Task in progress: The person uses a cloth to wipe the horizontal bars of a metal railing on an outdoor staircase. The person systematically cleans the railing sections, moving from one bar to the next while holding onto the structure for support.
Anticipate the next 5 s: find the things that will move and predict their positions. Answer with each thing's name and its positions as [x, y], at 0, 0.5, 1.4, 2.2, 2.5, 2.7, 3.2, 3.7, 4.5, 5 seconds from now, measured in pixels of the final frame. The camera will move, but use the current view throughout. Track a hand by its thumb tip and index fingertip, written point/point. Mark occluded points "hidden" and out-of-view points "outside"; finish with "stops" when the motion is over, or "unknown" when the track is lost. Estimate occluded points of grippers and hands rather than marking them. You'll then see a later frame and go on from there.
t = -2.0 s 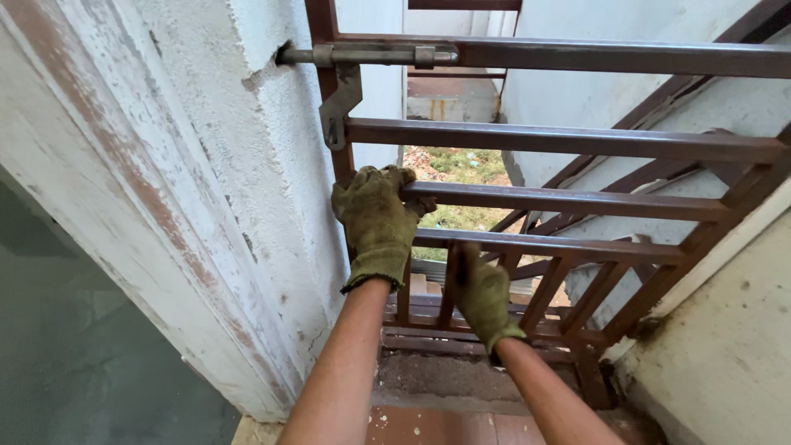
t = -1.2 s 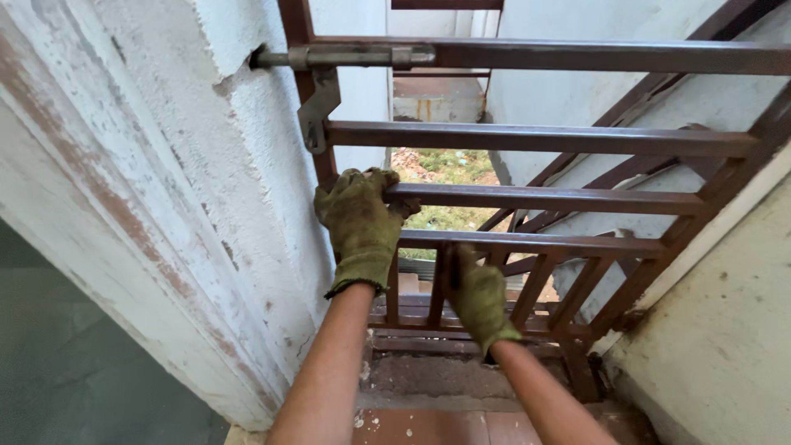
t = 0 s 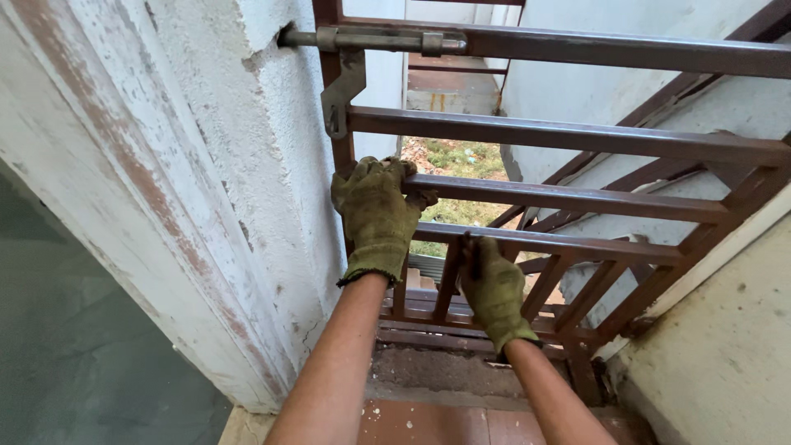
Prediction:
small reddish-brown cloth: [468, 252] [469, 259] [458, 259] [466, 265] [468, 255] [466, 280] hidden hidden outside [470, 257]
left hand: [438, 196]/[407, 172] [434, 200]/[407, 176] [431, 198]/[407, 173] [412, 185]/[417, 173] [408, 191]/[412, 179] [410, 187]/[416, 174] [416, 183]/[416, 178] [401, 185]/[412, 175] [396, 193]/[397, 193] [407, 178]/[415, 168]
right hand: [464, 253]/[473, 243] [464, 255]/[475, 246] [454, 262]/[460, 248] [464, 260]/[474, 258] [467, 254]/[477, 245] [461, 286]/[465, 274] [526, 403]/[525, 390] [550, 435]/[549, 423] [514, 435]/[516, 427] [467, 260]/[474, 253]

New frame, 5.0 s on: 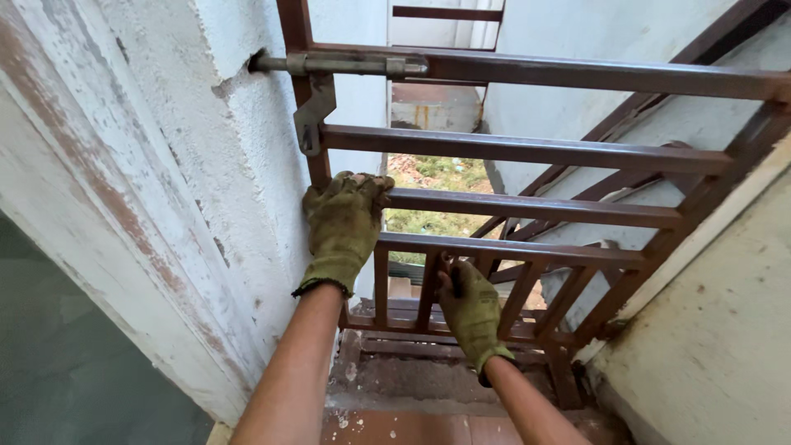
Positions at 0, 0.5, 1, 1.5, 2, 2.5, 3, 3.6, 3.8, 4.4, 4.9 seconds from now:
small reddish-brown cloth: [446, 271] [447, 247] [441, 264] [454, 264] [453, 290] [449, 277] [464, 266] [448, 256] [441, 274] [436, 248] [432, 271]
left hand: [382, 195]/[389, 185] [377, 214]/[382, 190] [381, 201]/[387, 183] [387, 198]/[394, 182] [388, 213]/[389, 194] [389, 210]/[394, 192] [409, 208]/[398, 197] [399, 202]/[386, 179] stops
right hand: [444, 273]/[450, 266] [444, 248]/[450, 253] [437, 264]/[446, 257] [450, 263]/[459, 258] [454, 298]/[462, 287] [455, 280]/[460, 267] [455, 259]/[465, 260] [445, 251]/[452, 253] [433, 267]/[442, 264] [433, 248]/[440, 257] [426, 268]/[429, 265]

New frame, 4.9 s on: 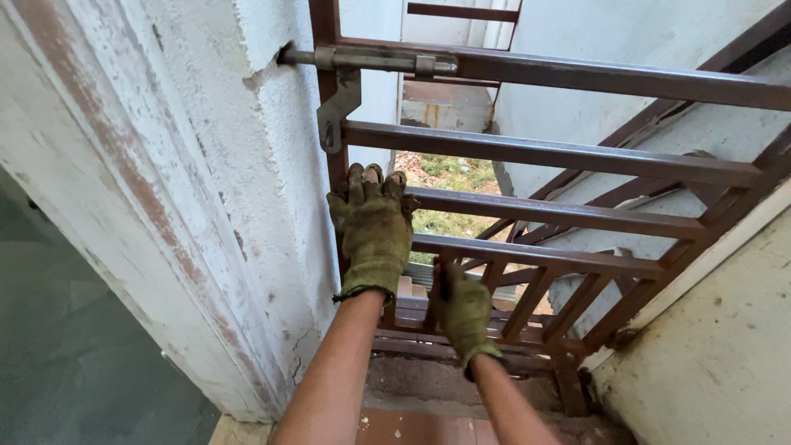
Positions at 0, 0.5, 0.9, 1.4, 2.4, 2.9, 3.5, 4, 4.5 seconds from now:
small reddish-brown cloth: [440, 274] [454, 264] [449, 254] [451, 253] [450, 274] [456, 249] [448, 280] [446, 260] [412, 247]
left hand: [407, 204]/[394, 177] [407, 198]/[393, 180] [408, 200]/[395, 180] [409, 202]/[397, 180] [405, 208]/[396, 180] [394, 208]/[398, 185] [390, 201]/[391, 183] [388, 207]/[390, 187] [387, 197]/[397, 181]
right hand: [434, 272]/[438, 269] [448, 255]/[457, 260] [447, 249]/[453, 253] [446, 251]/[454, 256] [447, 261]/[454, 265] [452, 256]/[459, 256] [444, 273]/[452, 271] [441, 258]/[445, 261] [407, 247]/[415, 245]

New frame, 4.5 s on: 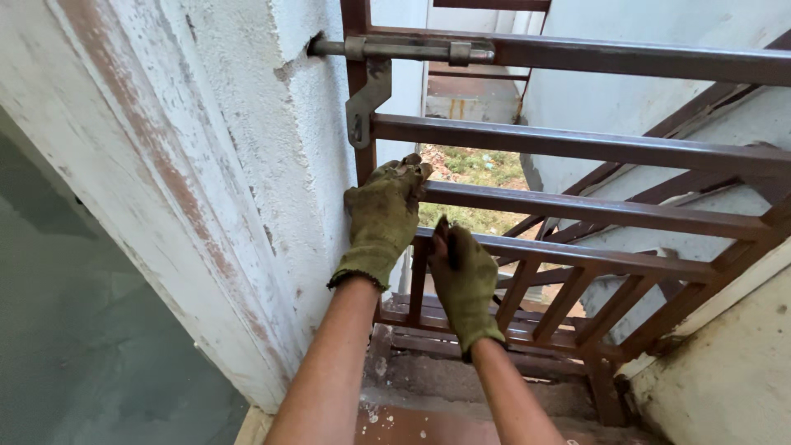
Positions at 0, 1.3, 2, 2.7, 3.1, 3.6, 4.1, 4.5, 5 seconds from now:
small reddish-brown cloth: [442, 237] [422, 257] [428, 255] [423, 261] [420, 269] [426, 257] [428, 237] [385, 244] [374, 279]
left hand: [417, 186]/[427, 169] [414, 192]/[424, 174] [415, 190]/[431, 165] [413, 196]/[433, 172] [410, 201]/[434, 168] [398, 200]/[430, 175] [406, 180]/[421, 173] [413, 184]/[419, 169] [412, 183]/[420, 170]
right hand: [437, 238]/[445, 236] [420, 247]/[428, 244] [425, 250]/[433, 247] [422, 263]/[427, 251] [417, 259]/[422, 256] [424, 247]/[429, 249] [424, 244]/[430, 244] [387, 245]/[389, 239] [372, 276]/[381, 275]

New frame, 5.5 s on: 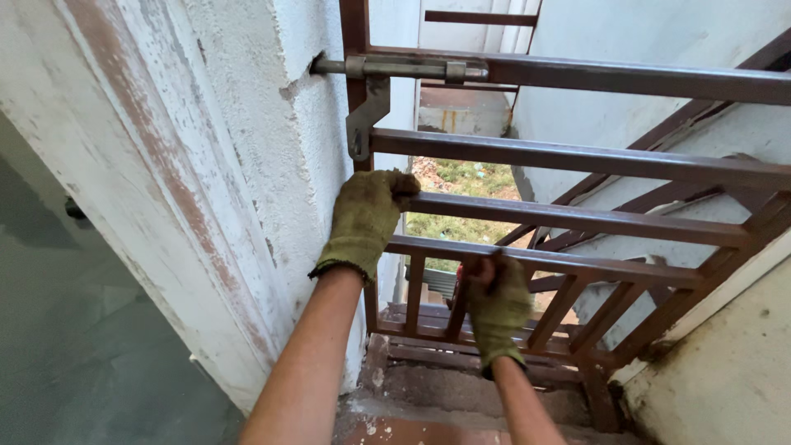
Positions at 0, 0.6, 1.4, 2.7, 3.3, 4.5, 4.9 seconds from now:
small reddish-brown cloth: [480, 268] [549, 287] [640, 277] [557, 277] [589, 279] [612, 267] [620, 279]
left hand: [404, 194]/[414, 187] [435, 223]/[417, 170] [450, 242]/[414, 170] [441, 252]/[415, 176] [439, 247]/[414, 175] [441, 246]/[415, 169] [441, 245]/[418, 169]
right hand: [485, 259]/[490, 256] [555, 281]/[565, 273] [572, 264]/[564, 268] [575, 265]/[564, 269] [604, 268]/[584, 273] [639, 265]/[602, 258] [639, 268]/[617, 263]

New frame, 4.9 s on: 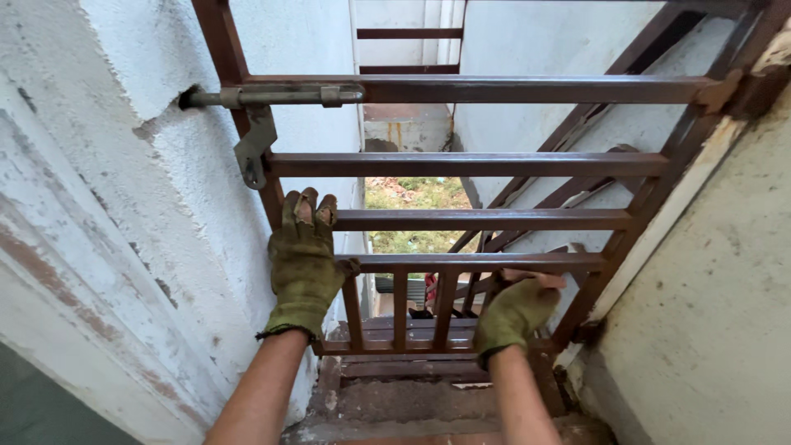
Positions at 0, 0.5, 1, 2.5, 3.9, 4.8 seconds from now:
small reddish-brown cloth: [533, 277] [550, 270] [559, 274] [552, 269] [588, 273] [591, 273]
right hand: [545, 265]/[530, 262] [557, 262]/[537, 263] [562, 266]/[539, 264] [514, 260]/[507, 255] [611, 263]/[574, 248] [582, 259]/[570, 264]

